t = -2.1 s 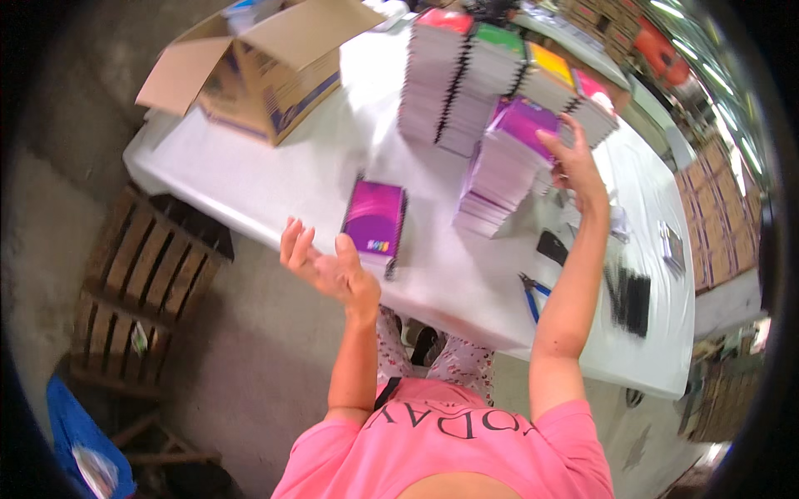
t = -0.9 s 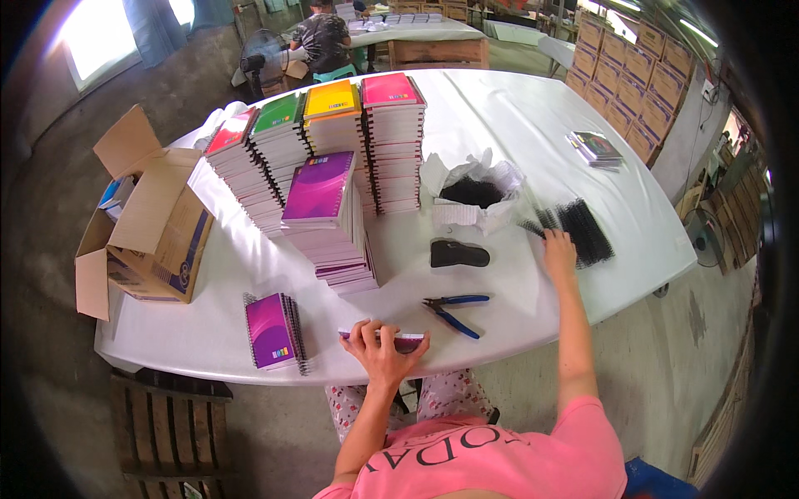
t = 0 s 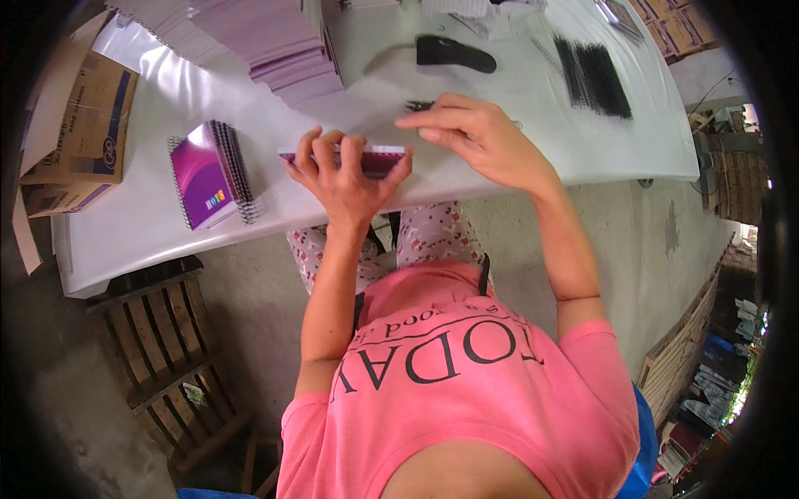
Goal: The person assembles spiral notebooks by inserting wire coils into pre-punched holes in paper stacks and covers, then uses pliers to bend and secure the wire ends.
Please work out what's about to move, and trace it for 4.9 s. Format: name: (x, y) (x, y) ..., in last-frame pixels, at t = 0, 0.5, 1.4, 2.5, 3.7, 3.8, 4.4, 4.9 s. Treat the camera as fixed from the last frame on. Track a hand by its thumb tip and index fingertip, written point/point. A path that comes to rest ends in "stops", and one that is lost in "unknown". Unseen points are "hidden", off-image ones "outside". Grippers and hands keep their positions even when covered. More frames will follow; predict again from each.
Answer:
purple notebook: (356, 160) (354, 156) (354, 155) (363, 154) (368, 146) (373, 146) (366, 137) (384, 117)
flat black rubber pad: (456, 54) (456, 54) (456, 54) (450, 58) (414, 126) (452, 126) (415, 82) (400, 89)
black wire coil: (507, 87) (433, 139) (433, 140) (438, 148) (443, 150) (446, 154) (387, 130) hidden
left hand: (403, 154)/(364, 144) (408, 152)/(365, 141) (409, 151)/(363, 143) (409, 159)/(370, 147) (404, 156)/(359, 141) (404, 155)/(359, 139) (396, 142)/(355, 134) (403, 130)/(362, 119)
right hand: (428, 137)/(408, 121) (411, 147)/(404, 140) (416, 158)/(400, 142) (469, 76)/(460, 60) (425, 126)/(408, 117) (425, 123)/(410, 117) (427, 98)/(425, 61) (401, 114)/(397, 105)

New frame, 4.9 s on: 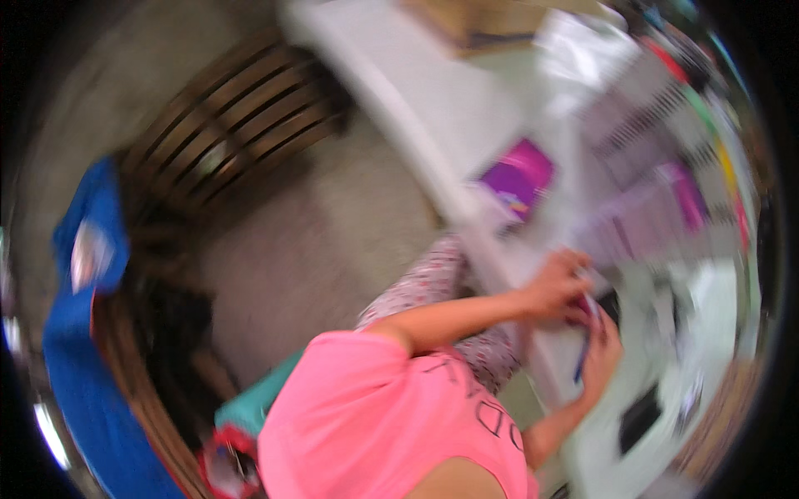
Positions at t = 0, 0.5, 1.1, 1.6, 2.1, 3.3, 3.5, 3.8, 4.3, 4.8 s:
purple notebook: (587, 303) (596, 297) (599, 298) (598, 302) (569, 311) (548, 288) (548, 278) (547, 270) (553, 253) (583, 286)
blue-handled pliers: (583, 357) (583, 357) (583, 357) (583, 357) (583, 357) (583, 357) (583, 357) (583, 357) (583, 357) (604, 362)
flat black rubber pad: (608, 307) hidden hidden hidden (601, 303) (571, 301) (570, 283) (580, 260) (631, 346) (631, 346)
black wire coil: hidden hidden hidden hidden hidden (561, 317) (558, 307) (562, 290) (580, 263) (598, 295)
left hand: (581, 319)/(582, 288) (596, 317)/(596, 288) (600, 316)/(600, 286) (596, 318)/(598, 289) (565, 331)/(576, 295) (555, 307)/(568, 243) (559, 292)/(569, 234) (561, 280)/(568, 226) (567, 226)/(560, 223) (575, 284)/(585, 272)
right hand: (594, 316)/(594, 306) (611, 303)/(615, 294) (611, 301)/(617, 297) (617, 305)/(622, 302) (598, 328)/(610, 302) (576, 314)/(585, 292) (572, 293)/(578, 271) (578, 272)/(578, 256) (585, 322)/(610, 324) (592, 360)/(616, 346)

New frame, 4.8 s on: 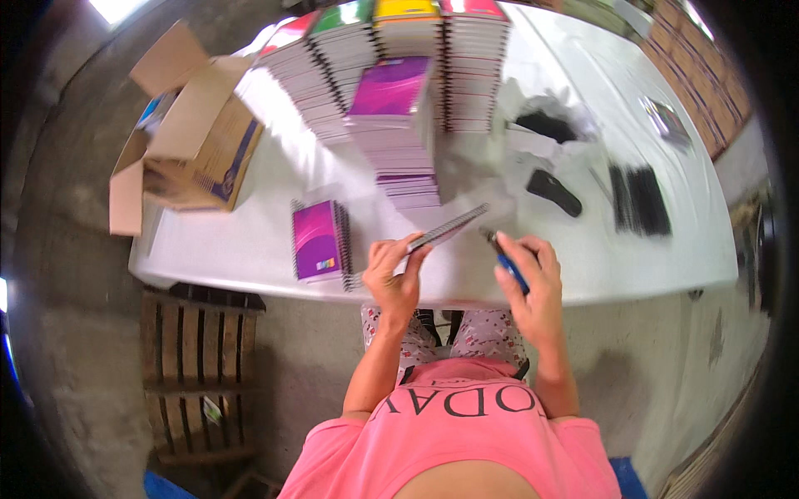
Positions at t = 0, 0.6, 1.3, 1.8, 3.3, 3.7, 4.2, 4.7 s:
purple notebook: (437, 235) (433, 247) (392, 238) (322, 263) (311, 241) stops
purple notebook: (391, 87) (391, 87) (391, 87) (391, 87) (401, 68) (439, 263) (430, 255) (434, 255)
blue-handled pliers: (506, 261) (463, 274) (470, 268) (499, 252) stops
black wire coil: (448, 227) (450, 239) (399, 228) (329, 234) (335, 241) stops
left hand: (423, 247)/(415, 233) (429, 255)/(418, 249) (375, 264)/(353, 260) (299, 263)/(263, 246) (348, 250)/(313, 231) (481, 267)/(456, 232) (469, 260)/(442, 246) (475, 262)/(446, 248)
right hand: (496, 273)/(501, 237) (457, 292)/(453, 255) (471, 283)/(468, 255) (332, 259)/(305, 214) (434, 106)/(467, 4) (502, 261)/(491, 218) (624, 179)/(624, 163) (552, 217)/(547, 190)

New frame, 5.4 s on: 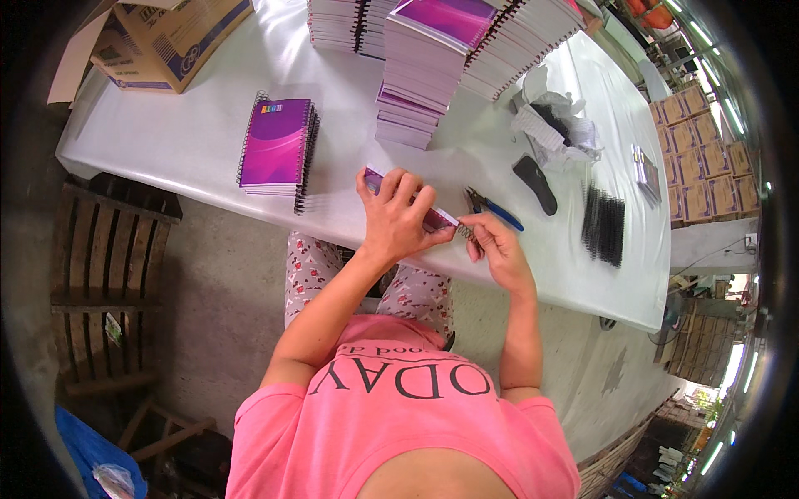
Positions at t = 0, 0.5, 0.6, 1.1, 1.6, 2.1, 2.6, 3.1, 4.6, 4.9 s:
purple notebook: (412, 202) (415, 199) (416, 197) (419, 203) (425, 208) (429, 204) (434, 199) (432, 202) (431, 166) (386, 177)
blue-handled pliers: (492, 210) (492, 210) (492, 210) (492, 210) (492, 210) (492, 210) (492, 210) (492, 210) (435, 260) (486, 220)
flat black rubber pad: (534, 185) (534, 185) (534, 185) (516, 219) (465, 211) (488, 210) (447, 182) (450, 188) (526, 165) (526, 165)
black wire coil: (467, 232) (473, 239) (480, 254) (474, 256) (473, 242) (467, 230) (453, 203) (443, 207) (447, 164) (394, 151)
left hand: (447, 226)/(427, 200) (448, 225)/(429, 200) (446, 227)/(426, 202) (447, 234)/(423, 204) (448, 233)/(420, 201) (440, 219)/(414, 182) (441, 218)/(403, 159) (439, 216)/(399, 159) (413, 203)/(421, 175) (343, 184)/(315, 158)
right hand: (473, 230)/(460, 220) (472, 230)/(465, 212) (492, 215)/(487, 196) (506, 219)/(501, 198) (477, 223)/(466, 213) (464, 201)/(454, 186) (457, 192)/(443, 174) (444, 186)/(424, 165) (443, 247)/(426, 222) (476, 229)/(489, 206)

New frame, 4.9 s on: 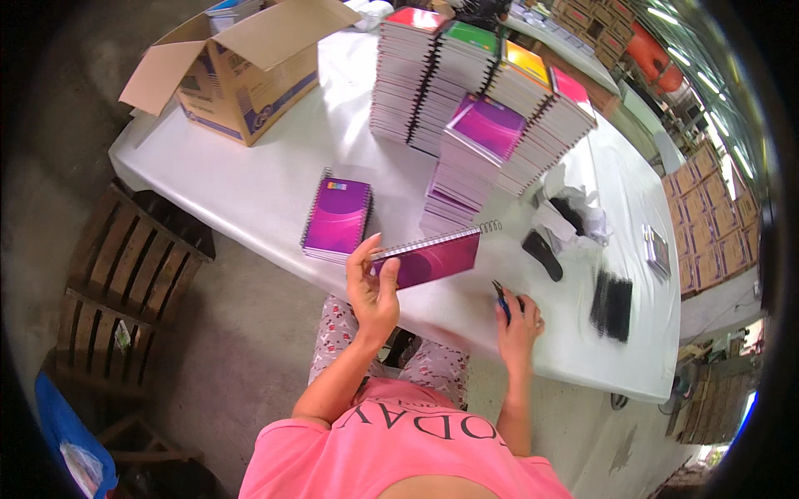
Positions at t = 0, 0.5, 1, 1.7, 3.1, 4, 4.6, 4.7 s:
purple notebook: (428, 259) (346, 201) (339, 215) stops
purple notebook: (487, 127) (487, 127) (487, 127) (528, 120) (434, 284) (440, 284) stops
black wire coil: (437, 240) (321, 187) (319, 198) (312, 205) stops
black wire coil: hidden hidden hidden hidden hidden (484, 305) (499, 329) (499, 325)
left hand: (394, 261)/(374, 237) (317, 230)/(309, 209) (303, 226)/(306, 212) (343, 252)/(292, 226) (466, 298)/(446, 282) (471, 305)/(452, 282) (464, 307)/(449, 282) (465, 310)/(448, 286)
right hand: (495, 308)/(508, 289) (359, 189)/(374, 150) (356, 188)/(368, 173) (526, 148)/(584, 110) (532, 306)/(533, 274) (483, 317)/(480, 302) (536, 274)/(536, 252) (550, 276)/(550, 254)

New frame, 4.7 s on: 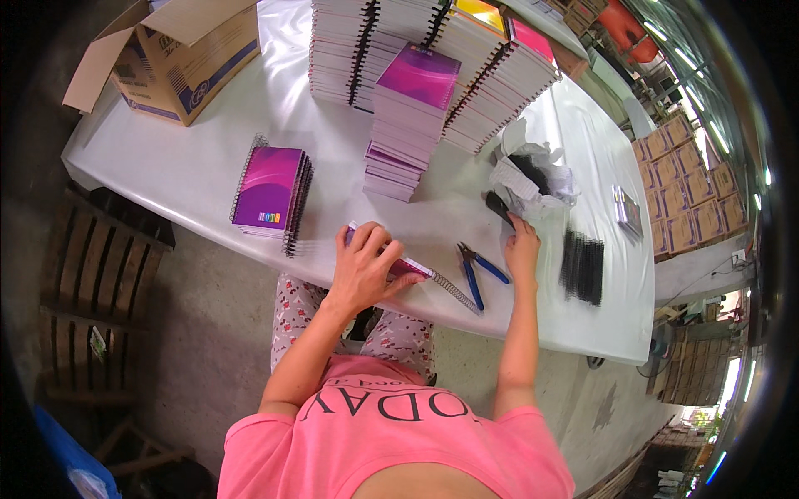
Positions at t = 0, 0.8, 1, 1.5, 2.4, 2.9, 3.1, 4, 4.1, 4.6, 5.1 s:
purple notebook: (392, 253) (401, 260) (401, 254) (403, 253) (403, 253) (399, 245) (393, 233) (338, 221) (334, 222) (274, 198) (282, 186)
blue-handled pliers: (477, 269) (477, 269) (477, 269) (477, 269) (477, 269) (424, 270) (418, 266) (458, 280) stops
flat black rubber pad: (501, 210) (420, 253) (413, 244) (452, 254) (496, 211) stops
black wire coil: (457, 293) (446, 292) (438, 282) (432, 266) (406, 240) (412, 233) (403, 227) (322, 201) (312, 201) (305, 211) (302, 210)
left hand: (418, 279)/(396, 254) (417, 281)/(389, 249) (413, 276)/(385, 243) (412, 268)/(378, 226) (386, 236)/(380, 232) (383, 240)/(364, 197) (380, 242)/(338, 200) (289, 235)/(256, 212) (279, 240)/(249, 217) (222, 155)/(199, 127) (253, 194)/(246, 181)
right hand: (512, 236)/(511, 213) (442, 254)/(432, 244) (438, 253)/(427, 243) (436, 248)/(424, 232) (478, 275)/(494, 246) (413, 289)/(417, 256) (407, 288)/(409, 255) (427, 264)/(448, 229) (384, 247)/(404, 194) (252, 161)/(247, 102) (288, 166)/(303, 142)

